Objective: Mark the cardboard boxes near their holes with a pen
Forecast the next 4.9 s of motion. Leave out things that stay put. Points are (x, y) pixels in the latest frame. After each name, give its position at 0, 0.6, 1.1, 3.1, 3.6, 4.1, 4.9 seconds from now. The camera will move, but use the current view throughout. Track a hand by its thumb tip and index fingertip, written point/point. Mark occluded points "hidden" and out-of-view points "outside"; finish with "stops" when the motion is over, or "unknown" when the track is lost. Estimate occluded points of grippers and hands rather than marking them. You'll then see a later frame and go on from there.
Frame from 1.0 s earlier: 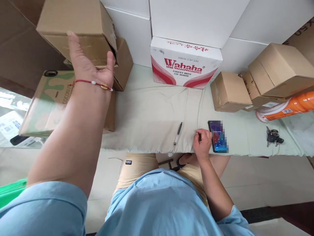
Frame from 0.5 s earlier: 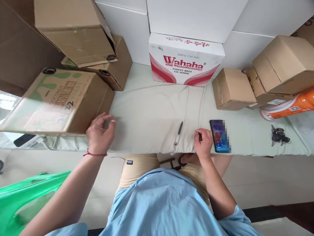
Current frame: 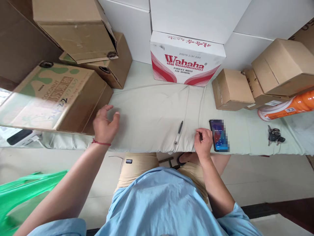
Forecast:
small plain cardboard box with corner hole: (232, 90) (232, 90) (232, 90) (228, 89) (227, 93) (225, 95) (174, 95)
left hand: (119, 114)/(115, 106) (134, 119)/(133, 112) stops
right hand: (199, 133)/(195, 132) (226, 99)/(258, 94) (230, 95)/(257, 90) (229, 73)/(242, 68) (232, 77)/(239, 75) (229, 74)/(235, 74) (175, 75)/(175, 74)

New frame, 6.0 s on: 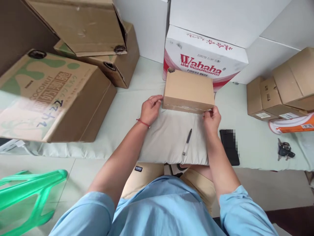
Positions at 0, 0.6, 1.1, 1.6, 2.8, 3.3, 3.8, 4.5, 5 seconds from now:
small plain cardboard box with corner hole: (189, 92) (197, 89) (191, 86) (172, 87) (192, 89) (195, 86) (183, 87) (179, 89) (194, 94)
left hand: (160, 99)/(165, 97) (182, 125)/(186, 105) (174, 118)/(166, 93) unknown

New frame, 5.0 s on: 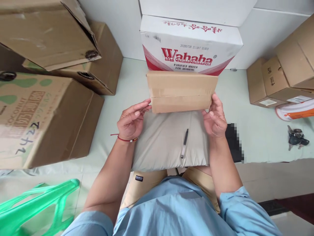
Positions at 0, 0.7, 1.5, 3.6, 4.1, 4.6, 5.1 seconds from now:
small plain cardboard box with corner hole: (182, 92) (182, 95) (177, 100) hidden (183, 100) stops
black and white marker pen: (184, 143) (184, 143) (184, 143) (166, 109) (163, 110) (166, 110) (169, 108)
left hand: (139, 112)/(144, 104) (144, 114)/(144, 93) (154, 116)/(137, 87) unknown
right hand: (210, 112)/(210, 94) (221, 111)/(221, 96) (205, 107)/(203, 115) (157, 102)/(157, 96) (151, 103)/(151, 101) (155, 101)/(154, 99) (159, 96)/(161, 94)

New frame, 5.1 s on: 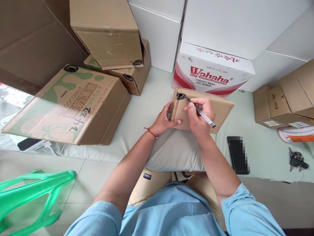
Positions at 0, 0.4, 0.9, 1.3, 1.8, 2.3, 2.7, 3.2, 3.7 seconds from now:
black and white marker pen: (201, 113) (198, 113) (199, 113) (194, 111) (197, 109) (199, 110) (198, 114) (196, 120) (200, 119)
left hand: (182, 122)/(175, 99) (182, 122)/(176, 99) (182, 122)/(175, 98) (182, 122)/(175, 99) (182, 122)/(175, 98) (182, 122)/(175, 98) (184, 124)/(176, 99) (185, 127)/(177, 101) (185, 127)/(177, 100)
right hand: (191, 103)/(190, 102) (186, 103)/(186, 101) (185, 102)/(185, 101) (180, 102)/(182, 100) (181, 100)/(183, 98) (184, 103)/(185, 101) (184, 106)/(184, 104) (183, 109)/(182, 108) (186, 108)/(185, 107)

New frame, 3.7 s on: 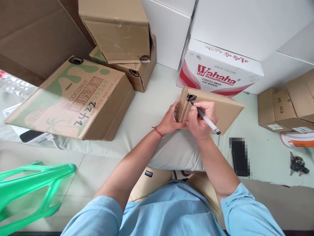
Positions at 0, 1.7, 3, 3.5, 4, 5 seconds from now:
small plain cardboard box with corner hole: (210, 110) (202, 108) hidden (222, 101) (219, 103) (204, 102)
black and white marker pen: (206, 119) (216, 147) (214, 140) stops
black smartphone: (240, 157) (240, 157) (240, 150) (215, 95) (209, 93) (237, 143)
left hand: (190, 126)/(182, 99) (190, 118)/(180, 101) unknown
right hand: (193, 107)/(192, 106) (219, 149)/(215, 151) (232, 153)/(241, 150) (198, 108)/(225, 98) (192, 101)/(217, 97) (231, 147)/(243, 143)

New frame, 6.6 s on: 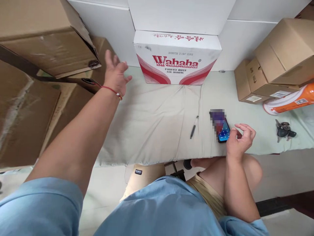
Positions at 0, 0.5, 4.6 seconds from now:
plain brown taped cardboard box: (287, 51) (287, 51) (272, 58)
left hand: (127, 52)/(132, 64) (106, 77)/(107, 71) (143, 111)/(145, 109)
right hand: (233, 130)/(234, 125) (233, 130)/(235, 125) (288, 75)/(310, 54)

